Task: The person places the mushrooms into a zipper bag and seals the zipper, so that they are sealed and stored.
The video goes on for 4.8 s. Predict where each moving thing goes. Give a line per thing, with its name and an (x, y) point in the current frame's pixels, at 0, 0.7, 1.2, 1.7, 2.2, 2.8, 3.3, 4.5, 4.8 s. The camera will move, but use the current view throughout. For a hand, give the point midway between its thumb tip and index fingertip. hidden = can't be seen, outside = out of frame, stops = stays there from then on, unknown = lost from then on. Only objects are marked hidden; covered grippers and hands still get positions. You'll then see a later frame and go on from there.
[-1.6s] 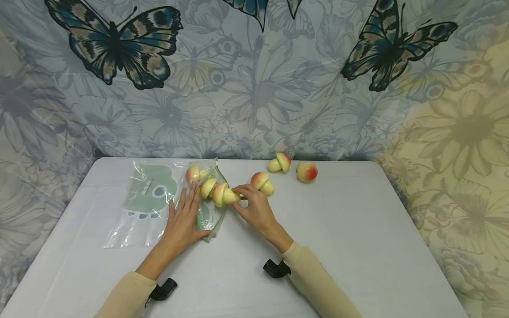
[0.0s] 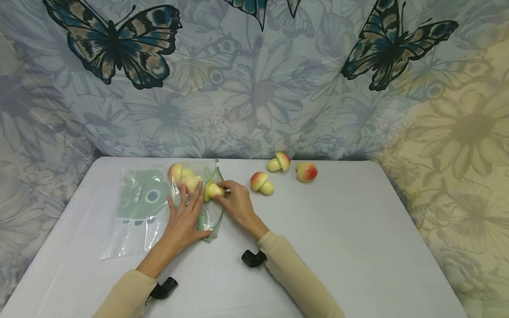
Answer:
red-capped yellow toy mushroom: (212, 191) (210, 188) (204, 186) (201, 183) stops
red-capped yellow toy mushroom: (180, 174) (175, 176) (168, 178) (161, 180) stops
red-capped yellow toy mushroom: (191, 185) (186, 186) (179, 188) stops
right hand: (222, 191) (226, 188) (222, 185) (235, 182) (260, 172) (274, 178) (274, 185) (270, 183) (265, 184)

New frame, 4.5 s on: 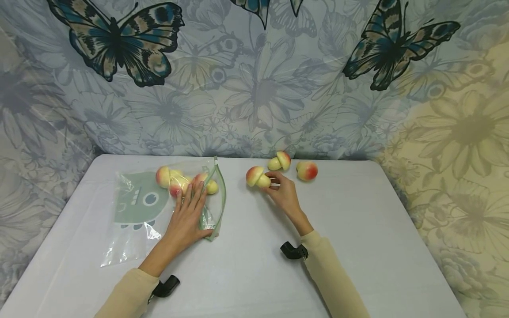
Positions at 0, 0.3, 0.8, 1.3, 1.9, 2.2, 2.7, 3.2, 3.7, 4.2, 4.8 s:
red-capped yellow toy mushroom: (258, 178) (253, 179) (237, 186) (225, 191) (220, 187) (216, 187) (215, 187) (211, 188) (207, 190) stops
right hand: (271, 182) (266, 183) (250, 190) (238, 192) (233, 188) (228, 188) (235, 185) (229, 187) (224, 190) (241, 180) (285, 156)

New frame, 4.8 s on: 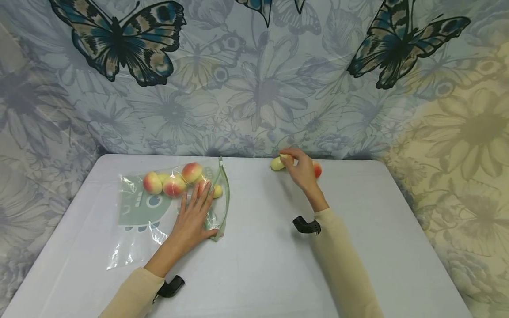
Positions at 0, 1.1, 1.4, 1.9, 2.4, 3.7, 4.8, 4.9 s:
red-capped yellow toy mushroom: (316, 170) (302, 175) (300, 179) (300, 186) (296, 193) (280, 181) (239, 185) (236, 186)
right hand: (288, 156) (313, 162) (310, 169) (313, 179) (311, 189) (295, 180) (253, 183) (251, 183)

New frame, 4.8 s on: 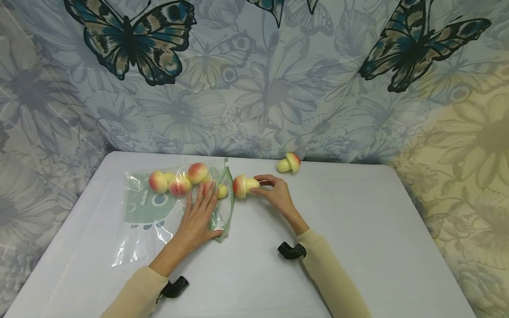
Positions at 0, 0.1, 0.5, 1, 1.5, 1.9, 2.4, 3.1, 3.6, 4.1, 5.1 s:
red-capped yellow toy mushroom: (245, 186) (242, 187) (238, 188) (235, 185) (229, 187) (225, 195) (223, 194) (219, 195) (216, 193) (209, 190) (209, 190)
right hand: (259, 184) (257, 185) (252, 186) (248, 183) (241, 185) (239, 191) (236, 193) (238, 192) (237, 191) (240, 187) (287, 158)

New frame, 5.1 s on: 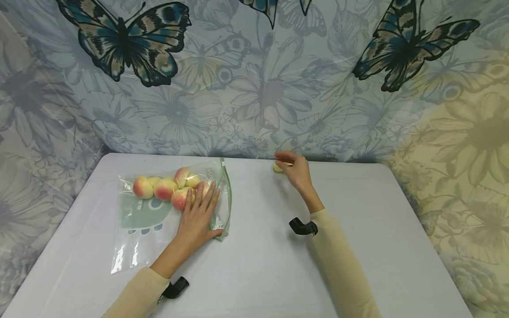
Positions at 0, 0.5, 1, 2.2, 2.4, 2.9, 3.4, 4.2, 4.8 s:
red-capped yellow toy mushroom: (281, 165) (284, 162) (283, 164) (277, 162) (271, 165) (254, 175) (236, 180) (224, 183) (219, 184)
right hand: (283, 158) (297, 155) (297, 160) (290, 163) (284, 165) (267, 174) (249, 180) (238, 183) (236, 183)

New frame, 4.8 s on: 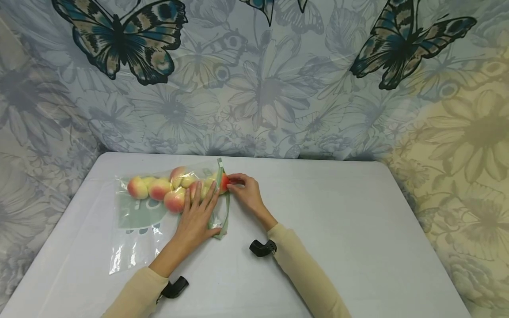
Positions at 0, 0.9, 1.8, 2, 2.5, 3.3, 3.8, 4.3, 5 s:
clear zipper bag with green print: (169, 213) hidden (173, 206) stops
right hand: (234, 182) (235, 183) (238, 184) (241, 183) (251, 181) (251, 171) (246, 159) (237, 160) (235, 162)

